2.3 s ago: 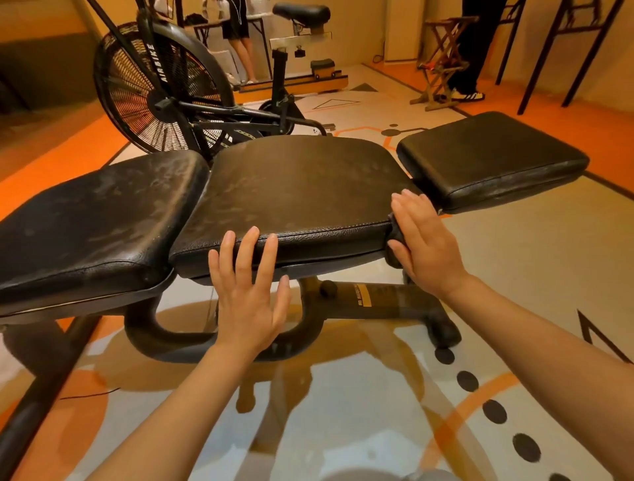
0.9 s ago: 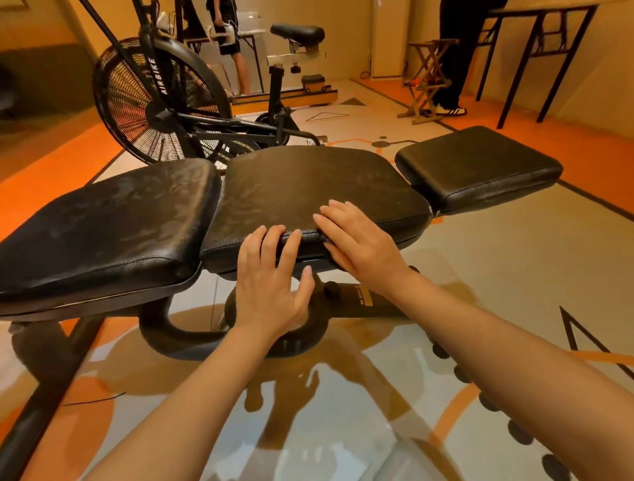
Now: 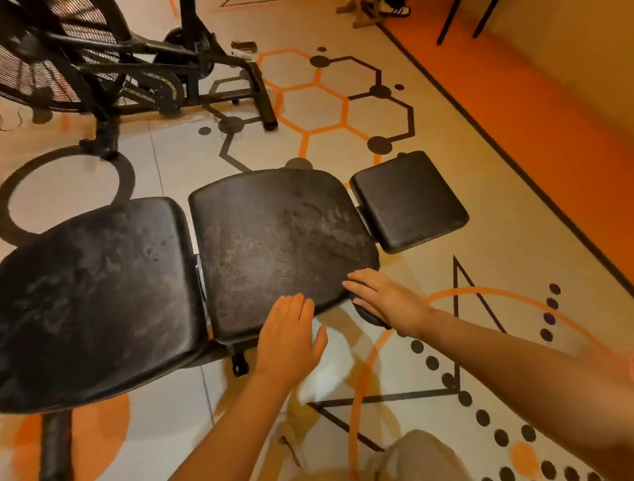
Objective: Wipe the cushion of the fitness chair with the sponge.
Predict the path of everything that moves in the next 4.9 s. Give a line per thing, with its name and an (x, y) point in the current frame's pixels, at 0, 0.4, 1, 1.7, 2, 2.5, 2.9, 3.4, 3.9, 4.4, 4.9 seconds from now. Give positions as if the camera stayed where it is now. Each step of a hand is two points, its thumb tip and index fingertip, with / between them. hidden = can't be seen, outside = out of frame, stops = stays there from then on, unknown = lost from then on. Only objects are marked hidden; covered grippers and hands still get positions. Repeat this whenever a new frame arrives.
dark sponge: (368, 312) (406, 287) (367, 272) (369, 277) (373, 276) (394, 257) (409, 250) (426, 241) (442, 233) (433, 235) (425, 237)
left hand: (323, 323)/(310, 315) (376, 315)/(363, 297) (362, 283)/(353, 265) (367, 281)/(354, 262) (367, 281)/(354, 262) (368, 281)/(354, 263) (369, 277)/(352, 264) (377, 275)/(362, 259) stops
right hand: (356, 294)/(346, 281) (398, 276)/(387, 264) (368, 260)/(359, 248) (371, 270)/(365, 256) (371, 272)/(368, 255) (395, 256)/(392, 250) (388, 253)/(375, 246) (405, 243)/(399, 238) (442, 228)/(445, 218) (418, 239)/(412, 236) (426, 234)/(423, 220)

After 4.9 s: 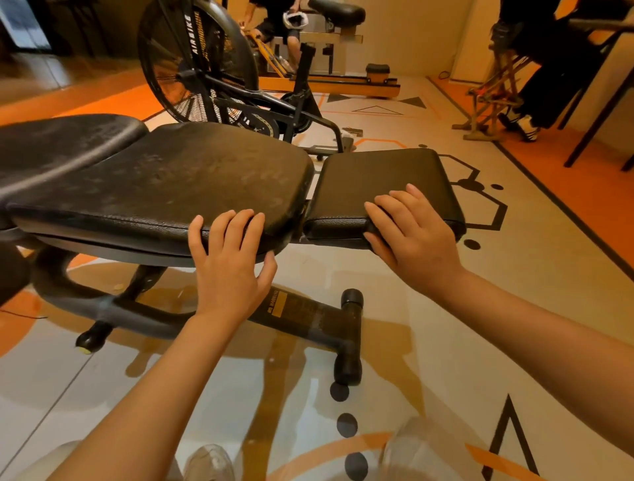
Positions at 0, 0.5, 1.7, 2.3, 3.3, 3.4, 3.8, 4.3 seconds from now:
dark sponge: (371, 230) (416, 239) (356, 182) outside outside outside (497, 100) (458, 208)
left hand: (268, 249)/(255, 216) (267, 249)/(254, 216) (315, 165)/(309, 160) outside outside/(497, 15) outside/(523, 25) (588, 93)/(523, 121) (473, 230)/(432, 209)
right hand: (372, 223)/(375, 199) (423, 234)/(418, 205) (364, 189)/(360, 160) outside outside outside (535, 76)/(508, 77) (455, 208)/(436, 189)

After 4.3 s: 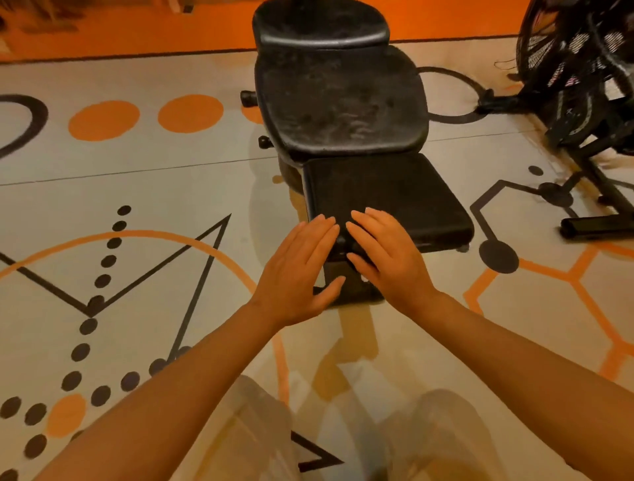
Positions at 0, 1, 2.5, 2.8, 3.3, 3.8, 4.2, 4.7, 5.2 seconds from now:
dark sponge: (353, 250) (333, 270) hidden (426, 259) (406, 259) (429, 251) (446, 245) (391, 240) (464, 187)
left hand: (345, 275)/(337, 225) (334, 280)/(316, 230) (349, 279)/(350, 237) (351, 281)/(350, 237) (356, 276)/(351, 234) (354, 276)/(351, 234) (353, 277)/(350, 235) (354, 277)/(351, 237) (363, 229)/(362, 192)
right hand: (351, 247)/(353, 219) (337, 257)/(319, 242) (399, 248)/(393, 236) (425, 245)/(430, 224) (406, 241)/(406, 211) (378, 236)/(381, 207) (450, 229)/(458, 201) (395, 237)/(394, 212) (424, 222)/(409, 193)

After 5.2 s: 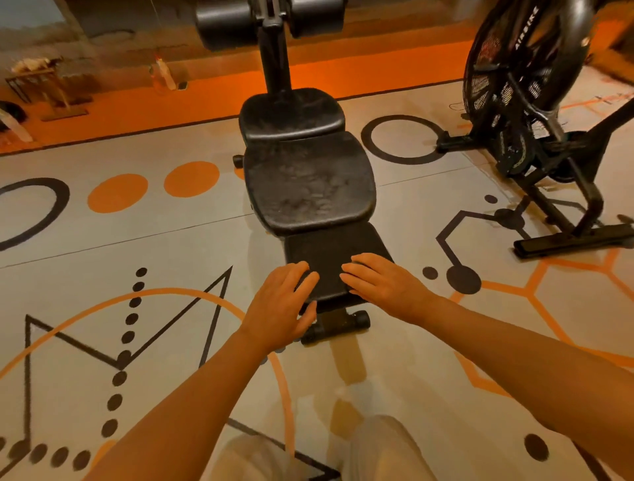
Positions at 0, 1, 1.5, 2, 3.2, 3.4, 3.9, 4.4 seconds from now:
dark sponge: (381, 263) (493, 159) (433, 167) (429, 185) (383, 254) (398, 286) (390, 259) (375, 235)
left hand: (315, 302)/(314, 276) (466, 209)/(445, 172) (395, 223)/(371, 199) (423, 219)/(395, 210) (407, 283)/(386, 281) (406, 283)/(385, 284) (405, 279)/(385, 278) (402, 273)/(384, 277)
right hand: (357, 288)/(345, 271) (492, 160)/(475, 146) (430, 160)/(414, 165) (426, 185)/(415, 184) (378, 256)/(377, 244) (392, 288)/(391, 274) (388, 260)/(375, 244) (375, 237)/(362, 220)

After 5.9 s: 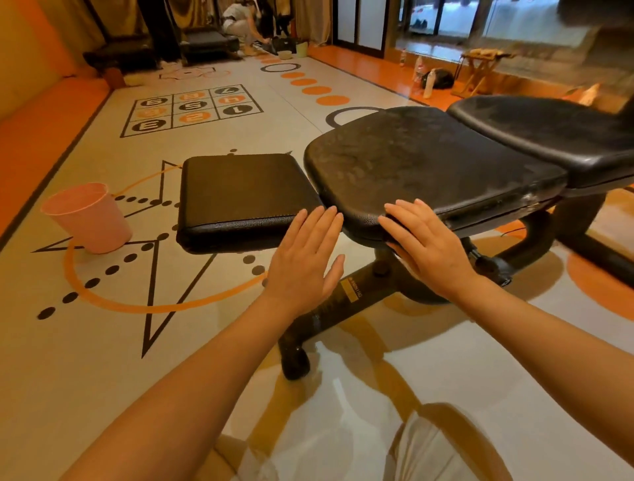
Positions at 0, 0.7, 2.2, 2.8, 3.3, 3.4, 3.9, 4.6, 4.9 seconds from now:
dark sponge: (389, 241) (433, 224) (401, 231) (428, 225) (478, 220) (510, 207) (519, 210) (532, 214) (537, 216)
left hand: (343, 252)/(336, 215) (377, 254)/(375, 213) (396, 238)/(389, 207) (413, 233)/(408, 209) (436, 229)/(429, 200) (453, 227)/(447, 196) (472, 217)/(461, 189) stops
right hand: (392, 235)/(386, 208) (434, 219)/(443, 189) (407, 230)/(410, 201) (432, 217)/(424, 194) (479, 211)/(476, 185) (504, 201)/(511, 174) (486, 209)/(481, 186) (510, 205)/(511, 191) (523, 203)/(552, 176)

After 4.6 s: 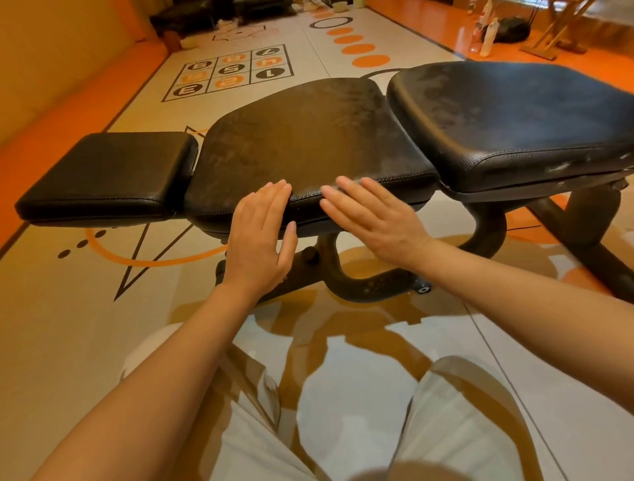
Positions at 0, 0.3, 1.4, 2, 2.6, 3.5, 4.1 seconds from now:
dark sponge: (375, 220) (384, 223) hidden hidden (408, 186) (453, 181) (482, 178)
left hand: (293, 221)/(286, 185) (294, 220)/(286, 185) (289, 218)/(284, 185) (295, 217)/(284, 185) (345, 201)/(332, 179) (471, 180)/(475, 146) (471, 179)/(475, 147)
right hand: (361, 207)/(328, 193) (390, 204)/(383, 178) (317, 207)/(295, 187) (321, 195)/(321, 166) (410, 184)/(408, 152) (528, 175)/(535, 147) (489, 175)/(498, 145)

